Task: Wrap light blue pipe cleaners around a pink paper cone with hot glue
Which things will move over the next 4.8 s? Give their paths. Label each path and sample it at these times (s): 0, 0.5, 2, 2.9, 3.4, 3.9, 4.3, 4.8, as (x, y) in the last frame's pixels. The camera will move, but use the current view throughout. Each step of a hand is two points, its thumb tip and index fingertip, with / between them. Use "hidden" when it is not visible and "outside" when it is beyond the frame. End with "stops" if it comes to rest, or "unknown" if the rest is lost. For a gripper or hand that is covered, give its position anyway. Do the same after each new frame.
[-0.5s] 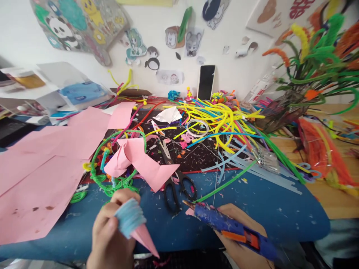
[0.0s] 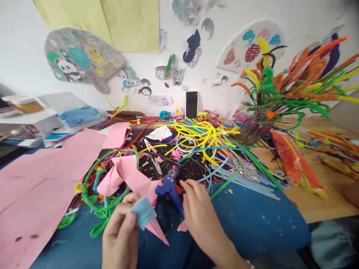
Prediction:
pink paper cone wrapped in light blue: (148, 217) (175, 214) (175, 206) (174, 211) (173, 214) (173, 222) (169, 216) (176, 224)
light blue pipe cleaner: (215, 172) (230, 182) (212, 179) (207, 184) (203, 198) (204, 186) (197, 184) (213, 190)
left hand: (135, 207)/(135, 215) (169, 198)/(170, 211) (175, 208)/(174, 206) (173, 216)/(172, 212) (169, 219)/(170, 213) (171, 225)/(171, 220) (170, 217)/(165, 215) (175, 226)/(170, 217)
right hand: (187, 193)/(180, 180) (202, 189)/(192, 190) (187, 209)/(181, 212) (181, 213)/(180, 220) (179, 215)/(175, 210) (176, 226)/(170, 207) (183, 222)/(180, 218) (185, 233)/(181, 225)

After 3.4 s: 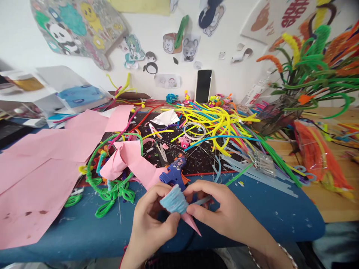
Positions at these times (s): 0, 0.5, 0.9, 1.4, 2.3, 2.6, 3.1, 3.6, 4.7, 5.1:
pink paper cone wrapped in light blue: (179, 205) (180, 215) (176, 210) (184, 220) (213, 233) (209, 230) (208, 229) (205, 227) (198, 227) (196, 253)
light blue pipe cleaner: (213, 191) (217, 179) (210, 177) (229, 185) (234, 185) (234, 186) (235, 188) (234, 188) (234, 193) (231, 197)
left hand: (175, 210)/(177, 205) (177, 217)/(177, 213) (176, 209)/(171, 208) (183, 222)/(176, 210) (153, 228)/(161, 239) (199, 250)/(209, 253) (178, 223)/(187, 236) (160, 196)/(152, 209) (202, 232)/(194, 217) (200, 256)/(197, 217)
right hand: (186, 208)/(182, 201) (183, 220)/(176, 198) (194, 220)/(190, 214) (195, 231)/(192, 224) (214, 236)/(222, 234) (212, 237)/(213, 233) (209, 235)/(211, 232) (210, 232)/(211, 227) (209, 240)/(203, 231) outside/(206, 256)

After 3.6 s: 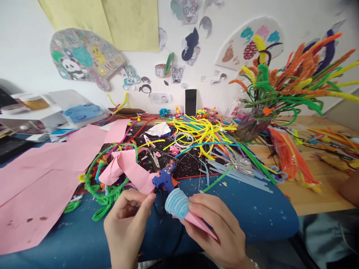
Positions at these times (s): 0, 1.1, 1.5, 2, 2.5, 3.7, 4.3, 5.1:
pink paper cone wrapped in light blue: (184, 210) (178, 211) (176, 230) (176, 225) (177, 220) (165, 232) (126, 219) (152, 231)
light blue pipe cleaner: (208, 181) (207, 184) (205, 188) (203, 189) (204, 185) (203, 185) (165, 188) (198, 203)
left hand: (151, 193)/(145, 204) (181, 213)/(177, 205) (181, 237)/(179, 205) (162, 227)/(175, 204) (149, 211)/(151, 210) (172, 234)/(166, 219) (132, 221)/(134, 207) (159, 226)/(155, 217)
right hand: (188, 214)/(188, 209) (186, 220)/(182, 213) (188, 238)/(182, 229) (189, 233)/(180, 227) (184, 226)/(180, 217) (190, 232)/(180, 229) (190, 221)/(177, 221) (167, 221)/(165, 224)

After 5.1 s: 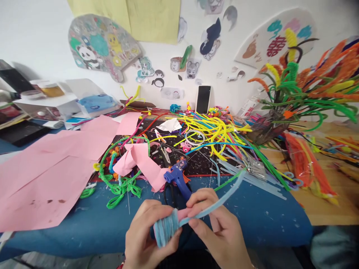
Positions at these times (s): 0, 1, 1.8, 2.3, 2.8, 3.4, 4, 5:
pink paper cone wrapped in light blue: (172, 225) (175, 243) (178, 217) (186, 222) (184, 223) (149, 229) (145, 233) (133, 179)
blue hot glue gun: (177, 175) (177, 175) (177, 175) (177, 175) (177, 175) (177, 175) (233, 175) (247, 187)
light blue pipe cleaner: (219, 203) (223, 207) (231, 214) (218, 194) (247, 216) (197, 193) (213, 223) (154, 153)
angular pink paper scrap: (151, 170) (151, 170) (151, 170) (151, 170) (151, 170) (151, 170) (202, 184) (140, 164)
left hand: (176, 220)/(174, 211) (189, 245)/(183, 232) (179, 226)/(165, 204) (187, 240)/(183, 222) (187, 235)/(184, 221) (154, 235)/(146, 223) (150, 234)/(145, 238) (136, 180)/(131, 177)
right hand: (189, 217)/(186, 220) (186, 241)/(189, 237) (186, 225)/(187, 226) (193, 221)/(191, 222) (188, 229)/(189, 230) (183, 191)/(182, 175) (220, 185)/(217, 196) (242, 194)/(227, 190)

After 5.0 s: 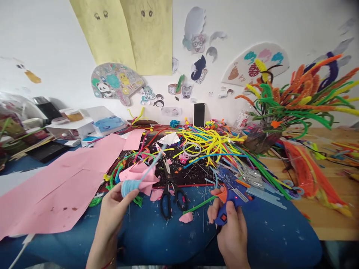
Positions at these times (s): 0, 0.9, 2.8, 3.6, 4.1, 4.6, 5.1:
pink paper cone wrapped in light blue: (135, 187) (155, 229) (155, 236) (153, 236) (151, 238) stops
blue hot glue gun: (231, 192) (220, 199) (204, 228) stops
light blue pipe cleaner: (153, 164) (206, 218) (208, 244) (206, 246) (205, 246) (208, 250) (208, 252)
angular pink paper scrap: (140, 173) (169, 204) stops
left hand: (137, 187)/(133, 186) (159, 231)/(147, 235) (158, 237)/(146, 241) (157, 238)/(144, 242) (156, 241)/(141, 243) (157, 244)/(144, 243) (156, 247)/(145, 244)
right hand: (228, 198)/(217, 196) (201, 202)/(211, 221) (190, 217)/(209, 233) (191, 220)/(205, 236) (189, 217)/(206, 234) (192, 224)/(199, 233) (195, 225)/(199, 231)

